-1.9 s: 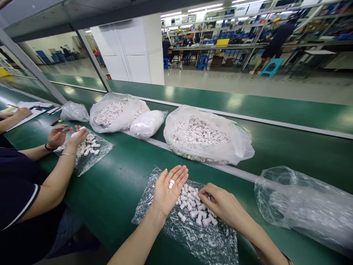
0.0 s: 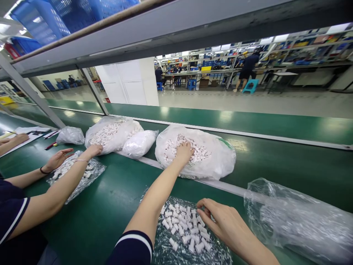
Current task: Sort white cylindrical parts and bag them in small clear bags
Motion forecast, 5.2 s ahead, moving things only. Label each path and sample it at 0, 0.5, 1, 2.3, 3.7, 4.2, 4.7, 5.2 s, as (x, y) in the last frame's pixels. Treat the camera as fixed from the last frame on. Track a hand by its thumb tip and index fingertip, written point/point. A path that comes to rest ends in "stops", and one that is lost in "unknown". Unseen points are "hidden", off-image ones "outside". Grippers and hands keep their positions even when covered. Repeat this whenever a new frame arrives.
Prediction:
handful of white cylindrical parts: hidden hidden (182, 142) (159, 207) (160, 209) (173, 220) (162, 209) (173, 216)
right hand: (202, 210)/(200, 211) (201, 210)/(199, 213) (200, 210)/(198, 214) (190, 207)/(187, 203) (185, 216)/(187, 220) (181, 224)/(179, 216) (190, 223)/(190, 222) (183, 220)/(184, 217)

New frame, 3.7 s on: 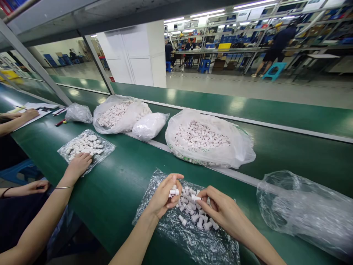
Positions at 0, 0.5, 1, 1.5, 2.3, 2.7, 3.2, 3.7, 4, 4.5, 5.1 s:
handful of white cylindrical parts: (174, 191) (186, 202) (175, 191) (186, 198) (179, 190) (188, 201) (177, 185) (191, 199) (181, 189) (190, 196) hidden
left hand: (178, 176)/(185, 179) (188, 185)/(195, 190) (179, 177)/(185, 179) (185, 183)/(192, 184) (179, 179)/(185, 179) (189, 188)/(198, 190) (173, 176)/(182, 175) (188, 186)/(201, 187) (178, 179)/(189, 179) (184, 183)/(199, 184) (179, 180)/(195, 180)
right hand: (199, 200)/(200, 203) (195, 206)/(193, 199) (203, 206)/(202, 205) (198, 203)/(197, 200) (204, 200)/(204, 203) (190, 209)/(192, 209) (208, 207)/(209, 207) (198, 204)/(198, 201) (211, 199)/(211, 201) (202, 202)/(203, 197) (218, 204)/(217, 202)

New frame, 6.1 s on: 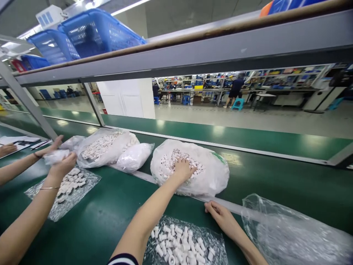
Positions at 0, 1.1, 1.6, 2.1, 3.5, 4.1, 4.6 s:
handful of white cylindrical parts: hidden (176, 158) (167, 218) (137, 232) (131, 225) (137, 233) (135, 230)
left hand: (196, 167)/(187, 163) (182, 146)/(184, 147) (169, 200)/(177, 212) (143, 213)/(151, 218) (134, 209)/(138, 206) (141, 212)/(151, 209) (137, 210)/(147, 204)
right hand: (205, 203)/(208, 215) (204, 204)/(206, 214) (191, 210)/(193, 212) (162, 224)/(161, 235) (154, 236)/(153, 226) (154, 219)/(153, 220) (152, 231)/(153, 227)

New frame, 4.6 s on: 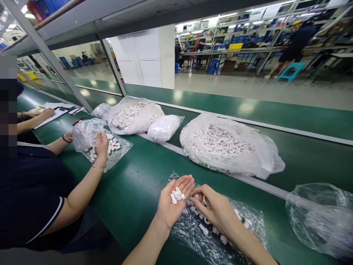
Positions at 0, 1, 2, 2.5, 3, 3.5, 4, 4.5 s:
handful of white cylindrical parts: (177, 195) (185, 204) (177, 198) (179, 194) hidden hidden hidden hidden
left hand: (176, 179)/(186, 176) (186, 185)/(199, 186) (176, 180)/(188, 176) (173, 178)/(186, 175) (175, 181)/(188, 177) (172, 179)/(182, 175) (171, 178)/(179, 172) (170, 177)/(179, 172)
right hand: (194, 199)/(193, 196) (194, 201)/(187, 197) (196, 196)/(195, 201) (199, 193)/(199, 198) (218, 169)/(217, 172) (218, 147)/(222, 148) (216, 144)/(216, 143) (233, 130)/(226, 133)

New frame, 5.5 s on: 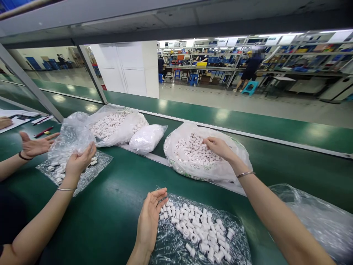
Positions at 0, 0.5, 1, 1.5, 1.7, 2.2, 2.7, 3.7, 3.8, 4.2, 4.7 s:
small clear plastic bag: hidden hidden hidden hidden hidden (345, 238) outside (253, 217) (247, 213) (152, 159) outside
small clear plastic bag: hidden hidden hidden hidden hidden hidden hidden hidden hidden (326, 193) (276, 205)
left hand: (151, 192)/(162, 189) (149, 192)/(163, 190) (151, 197)/(164, 195) (252, 217)/(260, 221) (303, 225)/(306, 218) (332, 216)/(309, 213) (328, 179)/(297, 172) (236, 200)/(234, 204) (226, 195)/(223, 198) (125, 156)/(128, 163) (152, 184)/(145, 188)
right hand: (205, 138)/(204, 144) (201, 142)/(204, 148) (195, 228)/(198, 228) (350, 247)/(337, 228) outside (342, 245)/(330, 231) outside (276, 200)/(259, 173) (299, 200)/(275, 177) outside (295, 201)/(293, 186)

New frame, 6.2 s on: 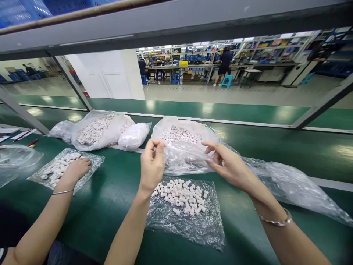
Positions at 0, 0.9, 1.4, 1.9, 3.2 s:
small clear plastic bag: (185, 158) (163, 153) (163, 153) (165, 153) (166, 165)
white cylindrical part: hidden (220, 185) (212, 188) (214, 200) hidden
left hand: (165, 145)/(166, 149) (139, 137)/(140, 142) (138, 138)/(140, 142) (141, 138)/(142, 142) (163, 148)/(165, 151)
right hand: (207, 161)/(202, 146) (220, 180)/(213, 176) (204, 186)/(203, 189) (202, 199)/(206, 203) (152, 163)/(149, 159)

